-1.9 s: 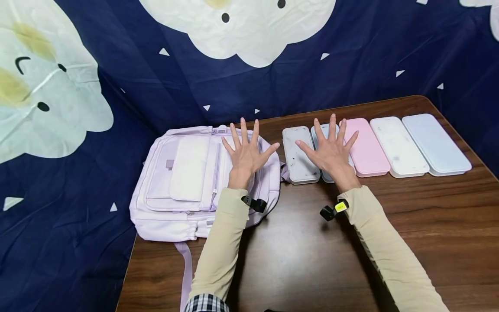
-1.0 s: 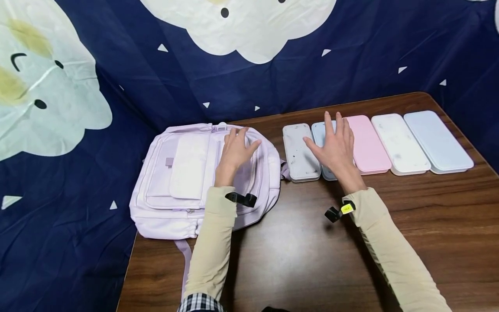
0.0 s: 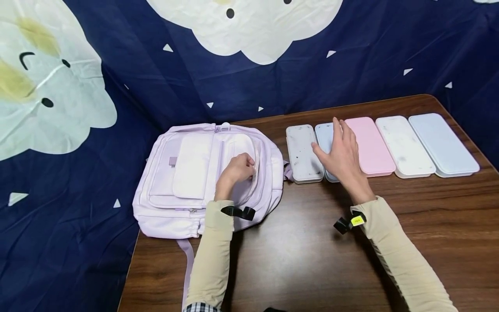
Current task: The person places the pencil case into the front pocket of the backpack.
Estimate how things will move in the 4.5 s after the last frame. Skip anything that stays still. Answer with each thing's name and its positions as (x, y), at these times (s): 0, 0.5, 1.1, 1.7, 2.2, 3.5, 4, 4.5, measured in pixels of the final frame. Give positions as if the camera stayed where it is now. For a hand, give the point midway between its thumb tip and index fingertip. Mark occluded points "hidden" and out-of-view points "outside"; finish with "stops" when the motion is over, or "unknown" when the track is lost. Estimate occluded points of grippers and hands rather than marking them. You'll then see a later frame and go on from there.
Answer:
left hand: (246, 168) (240, 163) (217, 150) (191, 137) (180, 131) stops
right hand: (319, 130) (314, 141) (307, 151) (302, 158) (299, 162) (299, 164) (303, 160) (306, 158)

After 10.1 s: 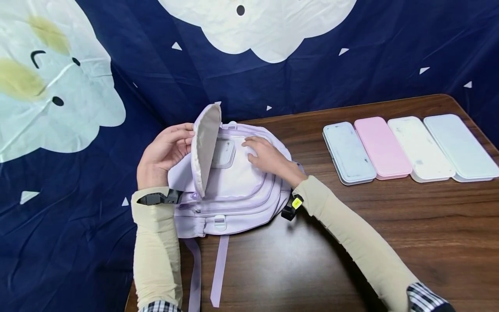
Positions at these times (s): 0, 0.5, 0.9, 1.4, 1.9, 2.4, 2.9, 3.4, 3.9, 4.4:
right hand: (239, 149) (259, 137) (283, 136) (310, 141) (339, 154) (353, 159) (351, 163) (345, 171) (343, 172) (349, 168)

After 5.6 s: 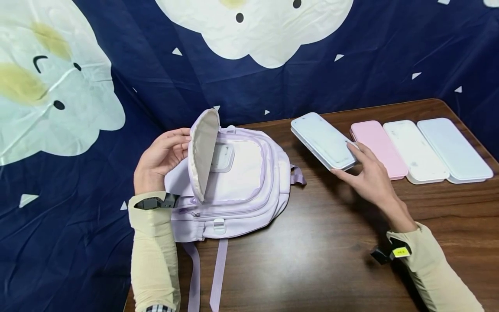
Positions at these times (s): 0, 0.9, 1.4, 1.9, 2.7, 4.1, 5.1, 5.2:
light blue patterned pencil case: (325, 141) (280, 158) (257, 184) (245, 192) (229, 183) (220, 183) stops
right hand: (335, 157) (297, 171) (277, 189) (262, 196) (246, 182) (233, 185) (242, 176) (249, 172)

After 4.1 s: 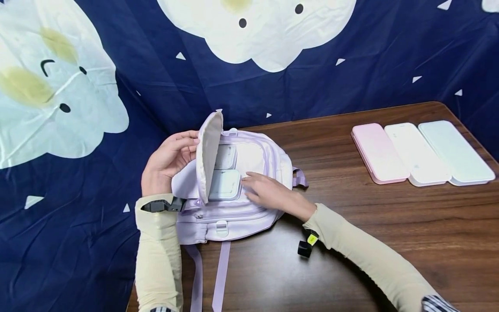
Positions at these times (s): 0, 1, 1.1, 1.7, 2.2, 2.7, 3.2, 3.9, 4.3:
right hand: (236, 187) (245, 178) (252, 174) (281, 162) (306, 154) (333, 148) (353, 146) (379, 152) (388, 159)

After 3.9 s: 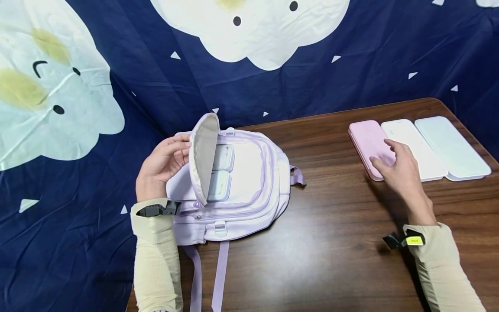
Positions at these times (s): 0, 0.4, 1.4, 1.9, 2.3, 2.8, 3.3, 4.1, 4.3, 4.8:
pink pencil case: (375, 150) (375, 150) (374, 148) (374, 147) (375, 143) (372, 139) (366, 136) (346, 132) (341, 133) (327, 135)
right hand: (376, 149) (385, 156) (373, 167) (376, 164) (381, 158) (381, 152) (376, 149) (360, 147) (356, 147) (345, 148)

